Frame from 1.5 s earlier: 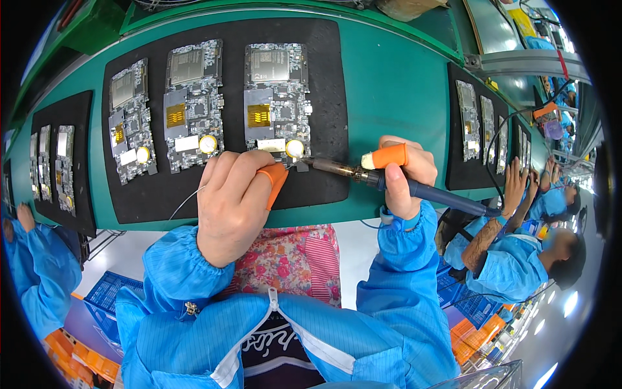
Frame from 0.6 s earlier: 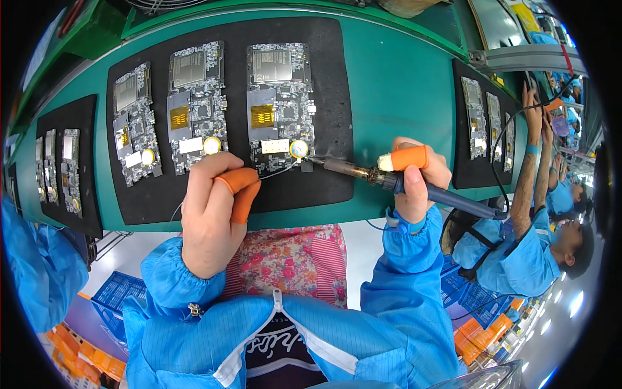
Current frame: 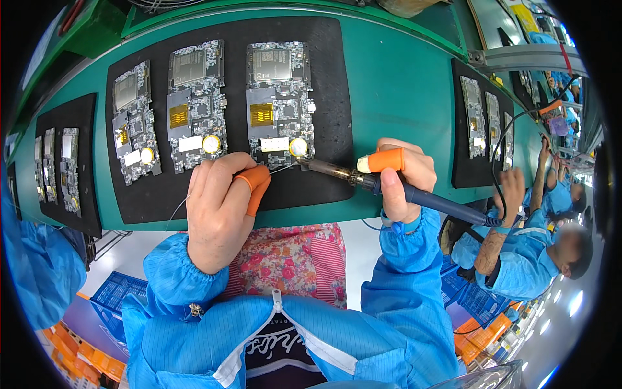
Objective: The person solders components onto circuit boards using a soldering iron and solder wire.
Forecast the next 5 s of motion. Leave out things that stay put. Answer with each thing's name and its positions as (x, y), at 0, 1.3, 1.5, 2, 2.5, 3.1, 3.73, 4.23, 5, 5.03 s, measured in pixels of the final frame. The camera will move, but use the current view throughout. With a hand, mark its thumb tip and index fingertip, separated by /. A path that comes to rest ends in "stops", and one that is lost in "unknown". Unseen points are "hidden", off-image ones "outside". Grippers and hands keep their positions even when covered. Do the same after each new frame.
blue-handled soldering iron: (400, 188) (423, 185) (439, 195) (490, 227) (489, 206) (423, 102) (435, 140) (440, 166) (290, 182) (289, 182)
thin solder wire: (273, 172) hidden hidden hidden hidden hidden hidden hidden (171, 195) (172, 194)
black mat with three circuit boards: (225, 119) (229, 113) (247, 105) (436, 137) (483, 125) stops
black mat with three circuit boards: (63, 165) (63, 165) (63, 165) (63, 165) (63, 165) (73, 157) (200, 118) (228, 113) stops
left hand: (258, 181)/(258, 171) (126, 208)/(116, 189) (147, 206)/(133, 183) (360, 200)/(345, 162) (353, 186)/(355, 145) (115, 206)/(122, 208) (331, 189)/(351, 193) (291, 203)/(316, 209) (168, 205)/(154, 203) (168, 205)/(154, 203)
right hand: (380, 170)/(372, 161) (419, 166)/(402, 152) (437, 175)/(416, 157) (511, 231)/(496, 204) (500, 204)/(503, 188) (452, 109)/(444, 90) (447, 133)/(445, 110) (437, 143)/(437, 124) (253, 160)/(259, 156) (254, 160)/(258, 155)

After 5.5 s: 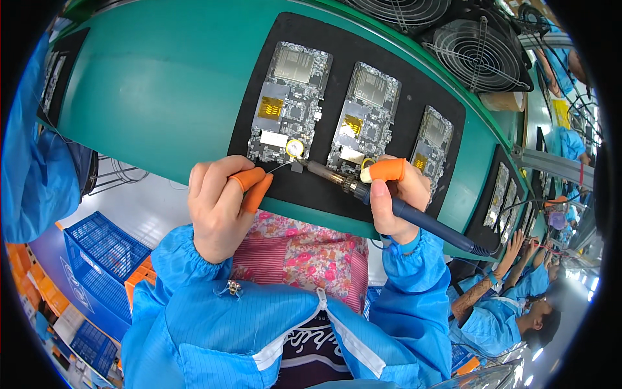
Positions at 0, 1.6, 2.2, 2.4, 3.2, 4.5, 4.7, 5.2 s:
blue-handled soldering iron: (394, 204) (385, 206) (385, 206) (383, 206) (383, 209) (423, 212) (447, 206) (437, 221)
thin solder wire: (272, 171) (270, 178) (278, 170) (284, 166) (267, 171) (251, 162) (304, 174) (343, 185)
left hand: (259, 180)/(256, 174) (260, 187)/(256, 176) (268, 179)/(264, 168) (274, 174)/(270, 165) (253, 176)/(253, 164) (237, 170)/(236, 154) (291, 180)/(282, 165) (325, 191)/(331, 183)
right hand: (371, 180)/(375, 177) (363, 185)/(369, 177) (360, 185)/(366, 178) (359, 185)/(364, 179) (361, 190)/(366, 182) (409, 198)/(415, 179) (436, 192)/(441, 176) (428, 201)/(428, 197)

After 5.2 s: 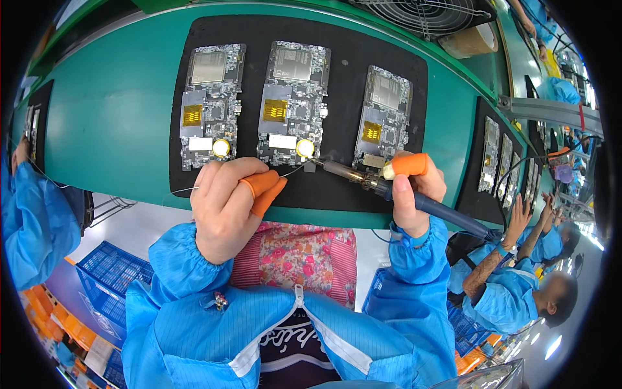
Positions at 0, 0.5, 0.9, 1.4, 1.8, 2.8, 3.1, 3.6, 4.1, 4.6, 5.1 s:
blue-handled soldering iron: (408, 196) (404, 199) (403, 199) (402, 200) (396, 200) (451, 194) (453, 208) (449, 211) (447, 212) (452, 214) (445, 215)
thin solder wire: (286, 175) (292, 173) (295, 170) (276, 176) (281, 170) (314, 179) (356, 190) (357, 187) (367, 182) (351, 186) (355, 185)
left hand: (271, 185)/(268, 175) (275, 183)/(272, 176) (277, 179)/(275, 166) (261, 182)/(259, 171) (267, 176)/(267, 167) (304, 184)/(309, 168) (337, 197)/(338, 190) (338, 195)/(340, 189) (351, 189)/(353, 186) (342, 191)/(348, 180) (338, 192)/(346, 180)
right hand: (392, 175)/(393, 170) (383, 177)/(386, 173) (383, 178)/(386, 173) (382, 179)/(385, 174) (373, 180)/(378, 174) (451, 180)/(441, 166) (455, 194)/(444, 182) (441, 195)/(439, 189) (439, 199)/(434, 183) (450, 198)/(445, 191) (437, 198)/(435, 194)

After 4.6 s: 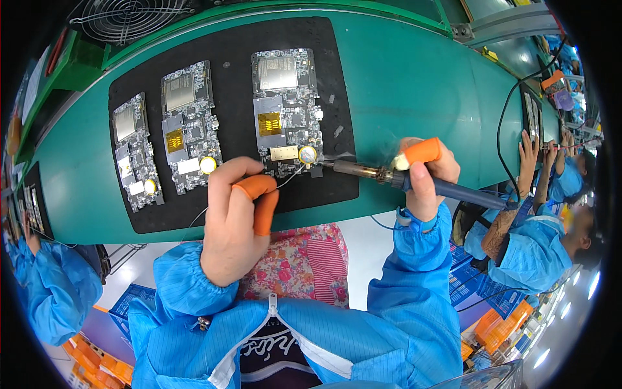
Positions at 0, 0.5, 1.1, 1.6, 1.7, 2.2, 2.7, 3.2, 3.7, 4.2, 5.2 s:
blue-handled soldering iron: (421, 184) (410, 188) (408, 189) (417, 188) (412, 189) (427, 180) (455, 214) (490, 225) (434, 118) (392, 122) (383, 175)
thin solder wire: (280, 186) (290, 182) (300, 172) hidden hidden hidden hidden (255, 209) hidden hidden hidden
black mat with three circuit boards: (224, 124) (224, 124) (224, 124) (224, 124) (224, 124) (228, 116) (275, 118) (469, 105) stops
black mat with three circuit boards: (32, 204) (32, 204) (32, 204) (32, 204) (32, 204) (32, 204) (32, 204) (32, 204) (61, 206) (77, 200) (196, 136)
left hand: (275, 193)/(269, 182) (276, 193)/(274, 181) (283, 185)/(279, 177) (123, 190)/(115, 185) (106, 202)/(101, 196) (124, 205)/(118, 189) (169, 199)/(149, 167) (352, 206)/(360, 164) (113, 226)/(102, 232) (140, 246)/(139, 235) (238, 226)/(274, 225)
right hand: (411, 166)/(405, 158) (393, 170)/(391, 165) (389, 171)/(389, 166) (409, 167)/(405, 161) (397, 170)/(395, 166) (416, 163)/(409, 157) (457, 192)/(437, 178) (495, 190)/(501, 168) (450, 106)/(442, 84) (393, 104)/(384, 84) (392, 150)/(368, 124)

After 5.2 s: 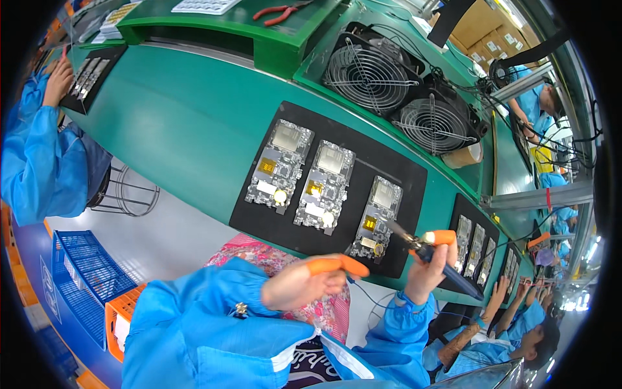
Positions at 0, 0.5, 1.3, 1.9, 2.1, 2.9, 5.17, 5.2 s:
blue-handled soldering iron: (432, 258) (371, 239) (357, 239) (350, 239) (350, 239) (356, 238) (398, 256) (397, 256)
thin solder wire: hidden hidden (268, 215) (272, 213) (278, 212) (256, 208) (308, 234) (308, 235)
left hand: (337, 257)/(358, 266) (241, 205)/(246, 199) (255, 223)/(252, 216) (261, 220)/(260, 212) (269, 219)/(266, 211) (239, 213)/(241, 201) (298, 238)/(296, 227) (296, 239)/(295, 228)
right hand: (444, 246)/(432, 234) (357, 220)/(355, 215) (342, 223)/(344, 215) (335, 224)/(338, 218) (336, 224)/(338, 218) (343, 228)/(345, 214) (397, 245)/(394, 234) (395, 244)/(392, 235)

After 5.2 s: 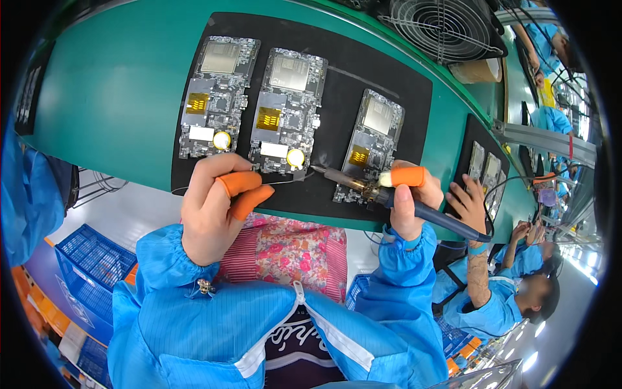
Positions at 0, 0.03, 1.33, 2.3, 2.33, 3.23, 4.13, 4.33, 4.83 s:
blue-handled soldering iron: (403, 202) (401, 203) (390, 206) (384, 210) (385, 211) (386, 209) (438, 221) (437, 223) (434, 225)
thin solder wire: (273, 183) (273, 184) (280, 177) (270, 183) (270, 183) (278, 180) (348, 207) stops
left hand: (260, 188)/(252, 177) (259, 189)/(251, 178) (269, 190)/(263, 180) (253, 194)/(253, 182) (253, 194)/(253, 181) (264, 185)/(265, 170) (329, 216)/(330, 205) (325, 215)/(328, 207) (322, 213)/(328, 207)
right hand: (401, 186)/(396, 171) (398, 186)/(394, 171) (372, 189)/(373, 178) (369, 194)/(369, 182) (367, 194)/(368, 182) (369, 193)/(369, 184) (442, 212)/(429, 199) (437, 214)/(426, 201) (426, 212)/(420, 203)

